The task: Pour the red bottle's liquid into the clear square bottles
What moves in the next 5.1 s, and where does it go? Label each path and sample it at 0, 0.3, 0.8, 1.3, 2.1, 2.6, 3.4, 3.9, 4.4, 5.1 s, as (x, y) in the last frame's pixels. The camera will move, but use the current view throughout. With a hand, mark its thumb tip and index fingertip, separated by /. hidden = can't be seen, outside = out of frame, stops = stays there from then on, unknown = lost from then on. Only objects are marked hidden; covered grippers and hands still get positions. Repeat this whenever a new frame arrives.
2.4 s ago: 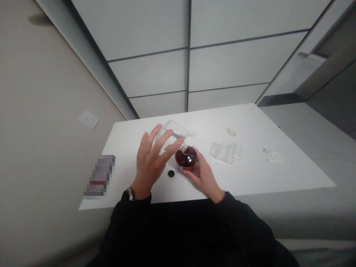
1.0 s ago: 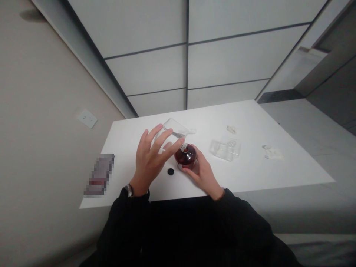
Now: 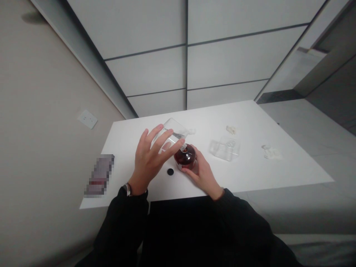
left hand: (164, 144)/(183, 140) (166, 144)/(182, 141) (165, 144)/(183, 141) (166, 144)/(183, 141) (162, 144)/(185, 142) (164, 144)/(186, 142) (171, 147)/(188, 145) (171, 146)/(190, 145) (172, 147)/(190, 147) (176, 149)/(193, 149)

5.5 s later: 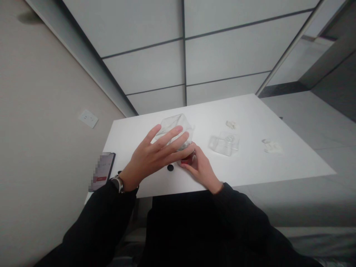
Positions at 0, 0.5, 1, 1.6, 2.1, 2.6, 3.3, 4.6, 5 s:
clear square glass bottle: (176, 132) (172, 130) (168, 133) (168, 132) (170, 132) (170, 130) (174, 132) (179, 133) (180, 134)
left hand: (175, 147)/(191, 146) (164, 140)/(184, 138) (162, 140)/(178, 129) (162, 143)/(179, 132) (171, 149)/(182, 136) (169, 148)/(182, 137) (172, 148)/(176, 128) (171, 148)/(181, 127) (173, 148)/(189, 131)

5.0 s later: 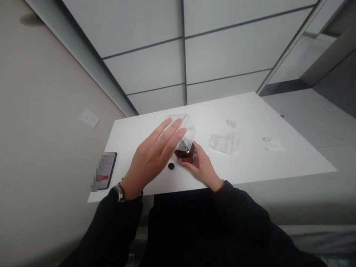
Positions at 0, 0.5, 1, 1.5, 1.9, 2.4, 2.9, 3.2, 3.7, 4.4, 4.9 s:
clear square glass bottle: (180, 132) (180, 133) (180, 133) (174, 131) (172, 132) (180, 132) (183, 132) (184, 132) (178, 130) (175, 130) (182, 132)
left hand: (174, 146)/(189, 128) (175, 146)/(193, 133) (176, 147)/(194, 133) (173, 145)/(170, 117) (173, 145)/(165, 116) (171, 144)/(181, 127) (175, 147)/(190, 130) (176, 147)/(192, 131) (172, 144)/(172, 119) (173, 144)/(165, 118) (174, 145)/(185, 124)

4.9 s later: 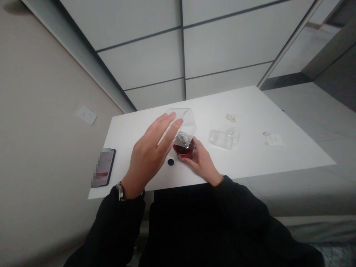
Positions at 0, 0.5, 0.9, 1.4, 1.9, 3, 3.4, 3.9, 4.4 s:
clear square glass bottle: (181, 127) (184, 127) (182, 127) (173, 125) (165, 129) (164, 141) (166, 141) stops
clear square glass bottle: (224, 137) (224, 137) (224, 137) (224, 137) (224, 137) (224, 137) (222, 137) (188, 134) (185, 135)
left hand: (173, 141)/(185, 119) (176, 142)/(194, 127) (175, 141)/(191, 127) (172, 140)/(165, 113) (170, 142)/(154, 116) (159, 140)/(159, 133) stops
right hand: (180, 158)/(187, 135) (179, 158)/(186, 138) (180, 158)/(186, 136) (180, 158)/(187, 134) (180, 158)/(187, 135) (192, 166)/(200, 142) (224, 143)/(240, 122) (190, 141)/(194, 122) (195, 140)/(196, 122)

